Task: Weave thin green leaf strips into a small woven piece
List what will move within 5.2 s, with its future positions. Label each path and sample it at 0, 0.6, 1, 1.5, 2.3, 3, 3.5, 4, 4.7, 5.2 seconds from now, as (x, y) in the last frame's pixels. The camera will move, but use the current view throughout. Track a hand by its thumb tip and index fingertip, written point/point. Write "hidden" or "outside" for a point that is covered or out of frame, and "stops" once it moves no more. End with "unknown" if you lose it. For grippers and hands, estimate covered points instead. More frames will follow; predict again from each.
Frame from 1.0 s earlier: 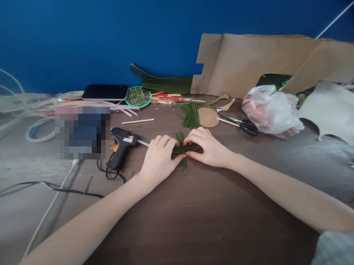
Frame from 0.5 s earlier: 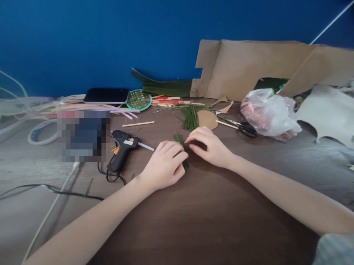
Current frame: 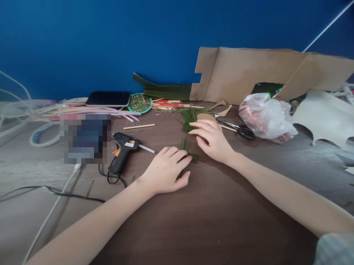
thin green leaf strip: hidden (185, 139) (187, 134) (180, 126) (178, 140) (178, 136) (181, 131) (181, 130) (181, 131) (182, 137)
left hand: (188, 172)/(191, 160) (179, 152)/(184, 152) (180, 154)/(184, 156) (181, 155)/(184, 157) (172, 149)/(176, 133) (175, 154)/(185, 137) (181, 157)/(177, 142) (183, 159)/(177, 142) (183, 159)/(178, 144) (182, 159)/(179, 149)
right hand: (199, 136)/(190, 135) (201, 144)/(186, 138) (203, 134)/(191, 130) (196, 137)/(186, 138) (194, 143)/(188, 144) (188, 143)/(187, 146) (193, 137)/(191, 142) (193, 138)/(191, 142) stops

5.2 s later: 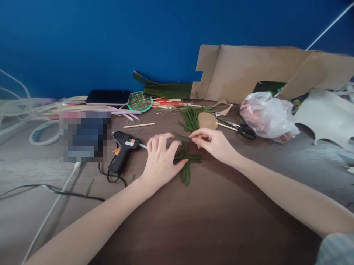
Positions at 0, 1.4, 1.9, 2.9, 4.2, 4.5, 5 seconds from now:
thin green leaf strip: (182, 136) (184, 150) stops
left hand: (182, 158)/(179, 148) (179, 155)/(181, 155) stops
right hand: (193, 140)/(190, 140) (194, 153)/(196, 155) (191, 148)/(192, 150) (186, 147)/(186, 142) (191, 148)/(187, 148) (191, 154)/(188, 153) (192, 153)/(187, 151)

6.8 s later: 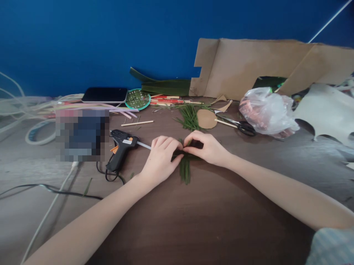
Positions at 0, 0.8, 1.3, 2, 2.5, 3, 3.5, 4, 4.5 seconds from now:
left hand: (180, 154)/(179, 151) (178, 154)/(181, 153) (182, 151)/(182, 154) (178, 152)/(180, 153) (177, 150)/(179, 153) (178, 150)/(180, 152) (181, 154)/(184, 151) (181, 155)/(185, 151) (182, 155)/(191, 151)
right hand: (184, 149)/(185, 148) (185, 147)/(185, 146) (185, 145)/(185, 146) (191, 145)/(186, 145) (190, 149)/(188, 151) (188, 149)/(193, 151) (191, 147)/(191, 148) (193, 148)/(191, 147) (193, 142)/(187, 145)

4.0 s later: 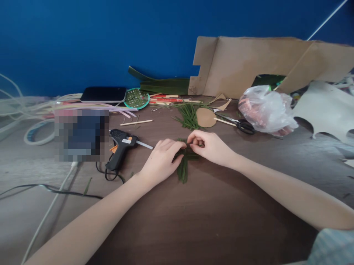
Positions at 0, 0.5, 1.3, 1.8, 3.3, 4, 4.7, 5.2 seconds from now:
left hand: (180, 154)/(184, 150) (182, 154)/(190, 150) (180, 154)/(184, 149) (180, 154)/(184, 149) (179, 154)/(183, 149) (179, 154)/(183, 149) (179, 154)/(184, 148) (179, 154)/(185, 133)

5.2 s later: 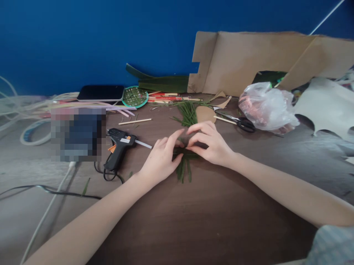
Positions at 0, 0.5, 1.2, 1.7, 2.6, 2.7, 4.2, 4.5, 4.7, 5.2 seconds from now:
left hand: (178, 153)/(184, 132) (180, 155)/(185, 132) (178, 150)/(176, 141) (177, 149)/(178, 142) stops
right hand: (187, 146)/(190, 148) (189, 142)/(185, 139) (187, 149)/(188, 144) stops

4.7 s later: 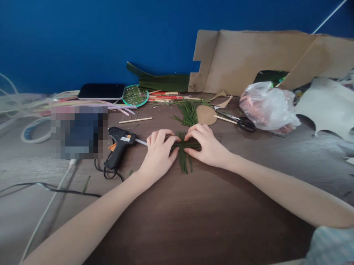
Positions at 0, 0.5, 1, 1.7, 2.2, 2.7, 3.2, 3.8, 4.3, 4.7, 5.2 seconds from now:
left hand: (175, 147)/(179, 142) (175, 147)/(179, 143) (174, 147)/(178, 142) (172, 149)/(181, 148) (164, 149)/(177, 147) (169, 146)/(175, 144) (175, 148)/(175, 143) stops
right hand: (186, 149)/(187, 143) (186, 149)/(187, 144) (187, 147)/(188, 143) (191, 147)/(186, 147) (194, 145)/(186, 156) (195, 141)/(189, 145) (186, 147)/(188, 144) (184, 147)/(183, 142) stops

